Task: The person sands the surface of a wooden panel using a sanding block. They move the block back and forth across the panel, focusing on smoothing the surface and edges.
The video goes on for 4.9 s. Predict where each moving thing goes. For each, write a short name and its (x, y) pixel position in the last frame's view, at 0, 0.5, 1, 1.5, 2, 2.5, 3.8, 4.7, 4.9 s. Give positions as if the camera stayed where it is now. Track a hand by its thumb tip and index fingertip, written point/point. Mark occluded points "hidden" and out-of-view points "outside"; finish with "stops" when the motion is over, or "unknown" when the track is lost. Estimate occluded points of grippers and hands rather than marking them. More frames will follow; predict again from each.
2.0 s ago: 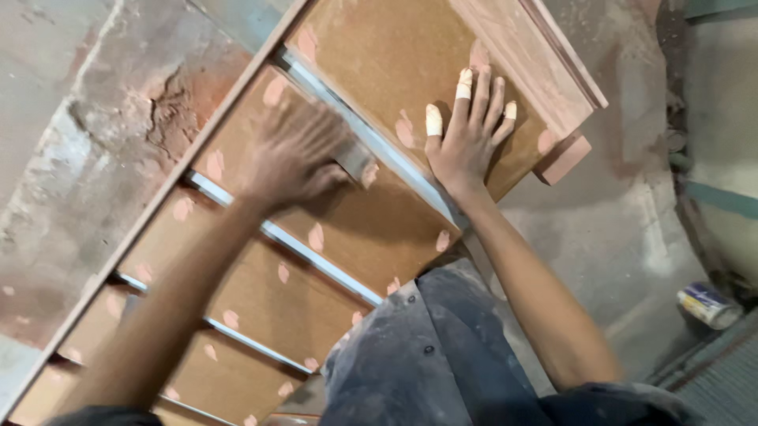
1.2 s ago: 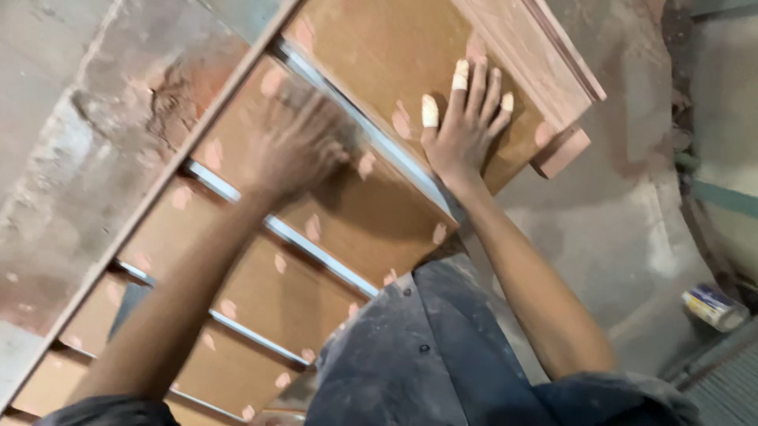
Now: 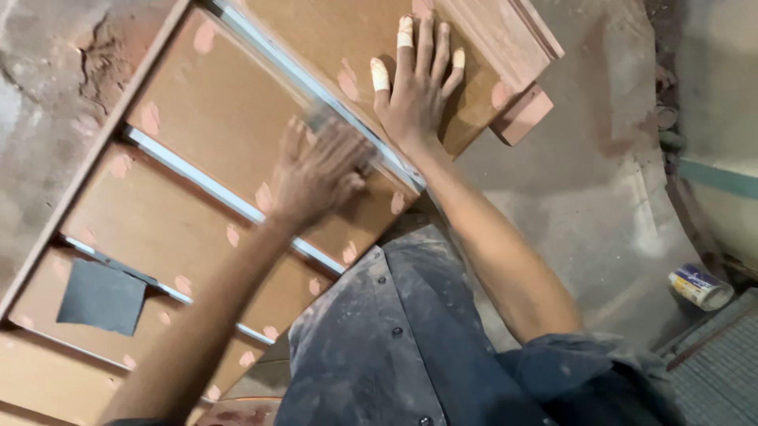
small grey sanding block: (336, 135) (289, 133) (339, 192) (380, 203) (358, 201) (381, 216) (204, 127) (230, 134) (212, 112)
left hand: (362, 190)/(367, 150) (337, 183)/(331, 147) (363, 223)/(365, 187) (389, 244)/(392, 212) (391, 243)/(395, 217) (383, 246)/(398, 225) (192, 146)/(195, 122) (187, 133)/(210, 111) (179, 116)/(197, 101)
right hand: (379, 64)/(407, 23) (378, 107)/(384, 59) (366, 124)/(368, 82) (367, 130)/(371, 92) (368, 131)/(373, 95) (364, 137)/(373, 97) (360, 150)/(363, 100) (368, 146)/(376, 96) (372, 148)/(377, 99)

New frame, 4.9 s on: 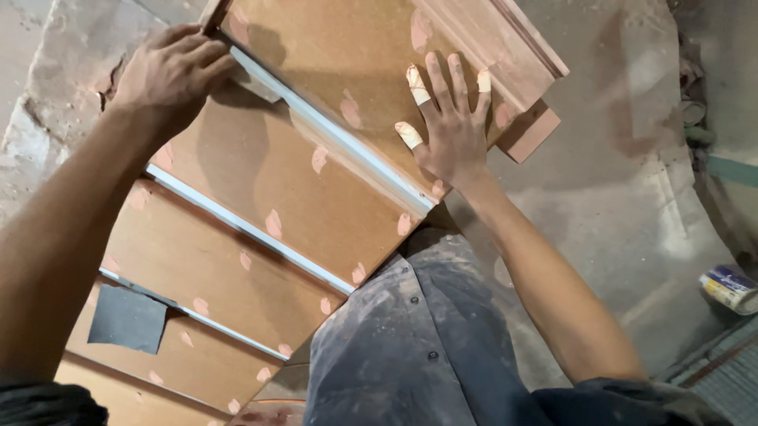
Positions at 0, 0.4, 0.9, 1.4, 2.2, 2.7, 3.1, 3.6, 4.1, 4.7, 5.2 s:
small grey sanding block: (245, 77) (304, 131) (369, 156) outside (598, 168) (659, 172) (549, 100) outside outside outside (228, 20)
left hand: (212, 78)/(232, 64) (303, 140)/(323, 121) (367, 179)/(372, 170) (405, 109)/(373, 94) (493, 123)/(467, 78) (539, 71)/(518, 16) (545, 99)/(536, 72) outside outside outside (252, 53)/outside
right hand: (402, 127)/(413, 73) (404, 124)/(418, 70) (436, 95)/(456, 46) outside (604, 166)/(582, 144) (664, 163)/(661, 145) (554, 94)/(541, 60) outside outside outside outside

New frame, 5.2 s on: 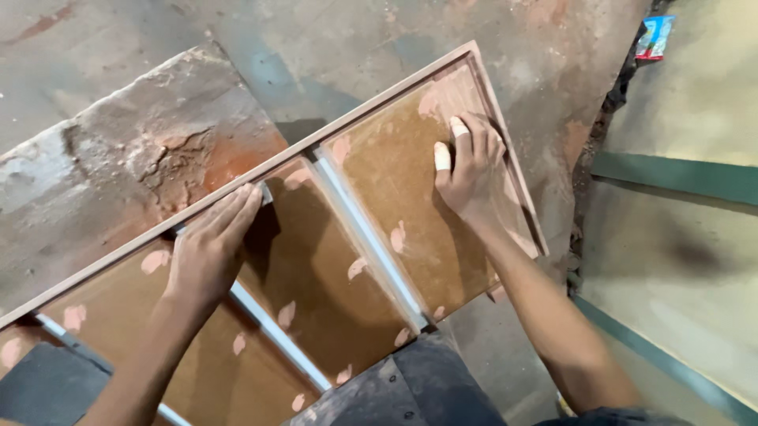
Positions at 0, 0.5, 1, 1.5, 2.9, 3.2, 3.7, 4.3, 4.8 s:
small grey sanding block: (230, 209) (267, 199) (238, 220) (189, 238) (219, 229) (195, 238) (214, 233) (194, 244) (220, 226)
left hand: (244, 229)/(263, 198) (283, 209)/(302, 175) (260, 226)/(277, 187) (188, 269)/(206, 228) (214, 260)/(229, 231) (198, 264)/(213, 238) (201, 255)/(219, 223) (188, 272)/(195, 241) (223, 250)/(237, 223)
right hand: (443, 147)/(458, 120) (438, 147)/(454, 110) (435, 146)/(450, 107) (439, 140)/(454, 102) (324, 217)/(344, 176) (312, 219)/(328, 180) (315, 219)/(326, 181) (315, 214)/(326, 174) (317, 211)/(326, 171)

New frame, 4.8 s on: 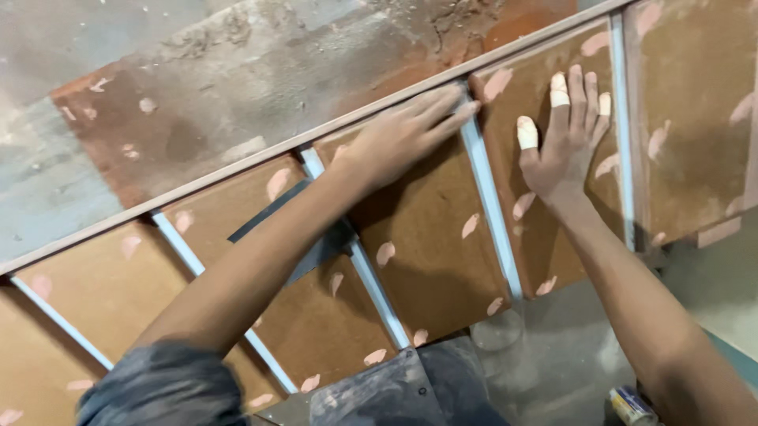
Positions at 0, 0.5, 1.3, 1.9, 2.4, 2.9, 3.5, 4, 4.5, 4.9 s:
small grey sanding block: (436, 104) (224, 223) (344, 237) (344, 155) (205, 163) (118, 209) (53, 223) (84, 202) (89, 188) (122, 171)
dark grey sandpaper sheet: (296, 231) (296, 231) (269, 241) (233, 192) (136, 58) (123, 11) stops
left hand: (417, 136)/(468, 100) (216, 221)/(210, 205) (293, 252)/(257, 233) (190, 187)/(187, 172) (63, 105)/(23, 87) (46, 234)/outside (16, 238)/outside (5, 240)/outside outside (8, 229)/outside
right hand: (518, 119)/(553, 73) (525, 104)/(560, 60) (345, 236)/(332, 214) (343, 148)/(330, 123) (241, 169)/(195, 171) (165, 209)/(108, 219) (81, 228)/(35, 228) (104, 209)/(68, 204) (104, 197)/(75, 190) (121, 177)/(97, 168)

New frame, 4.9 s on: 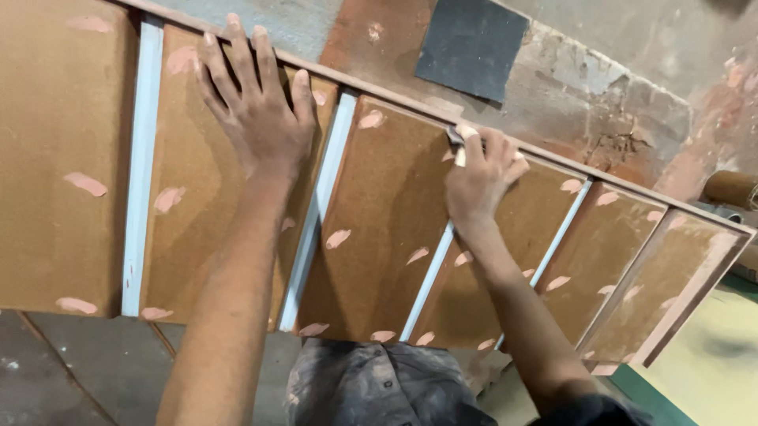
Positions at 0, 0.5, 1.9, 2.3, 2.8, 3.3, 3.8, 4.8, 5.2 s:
small grey sanding block: (475, 143) (477, 139) (491, 156) (458, 138) (461, 136) (587, 191) (585, 189) (507, 206) (403, 178)
left hand: (297, 73)/(254, 29) (305, 81)/(265, 34) (319, 76)/(284, 28) (319, 75)/(284, 28) (324, 75)/(289, 30) (324, 74)/(291, 25) (326, 69)/(294, 21) (333, 65)/(293, 15) (382, 145)/(373, 95)
right hand: (456, 140)/(450, 124) (455, 145)/(450, 128) (476, 162)/(474, 148) (457, 150)/(453, 142) (458, 143)/(463, 135) (567, 187)/(572, 181) (561, 177)/(564, 173) (535, 208)/(538, 185) (428, 188)/(430, 168)

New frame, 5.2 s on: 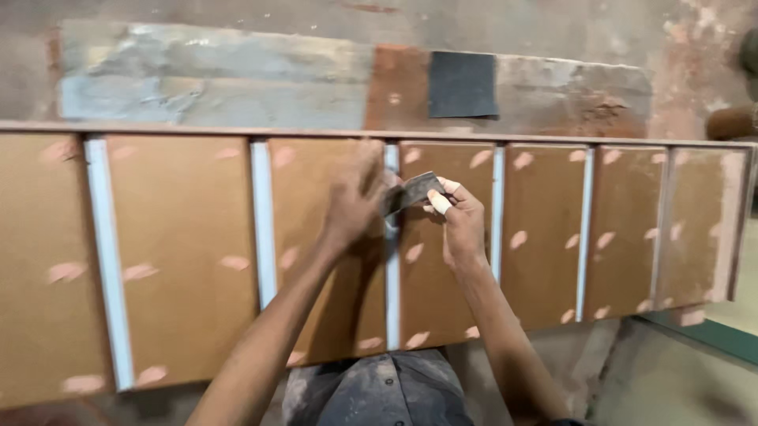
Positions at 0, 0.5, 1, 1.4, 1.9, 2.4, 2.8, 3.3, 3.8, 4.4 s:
small grey sanding block: (412, 192) (280, 148) (327, 145) (380, 142) (361, 137) (342, 136) (376, 136) (280, 134) (269, 140) (249, 140)
left hand: (384, 174)/(367, 144) (282, 172)/(302, 154) (317, 165)/(341, 145) (360, 152)/(391, 141) (349, 156)/(382, 143) (332, 157)/(364, 140) (360, 156)/(395, 136) (271, 151)/(302, 132) (253, 159)/(292, 140) (226, 156)/(259, 143)
right hand: (433, 192)/(430, 177) (401, 158)/(411, 144) (391, 157)/(414, 140) (402, 159)/(419, 138) (409, 152)/(420, 135) (407, 145)/(419, 134) (410, 146)/(420, 133) (406, 146)/(418, 132) (401, 144)/(412, 130) (400, 145)/(410, 131)

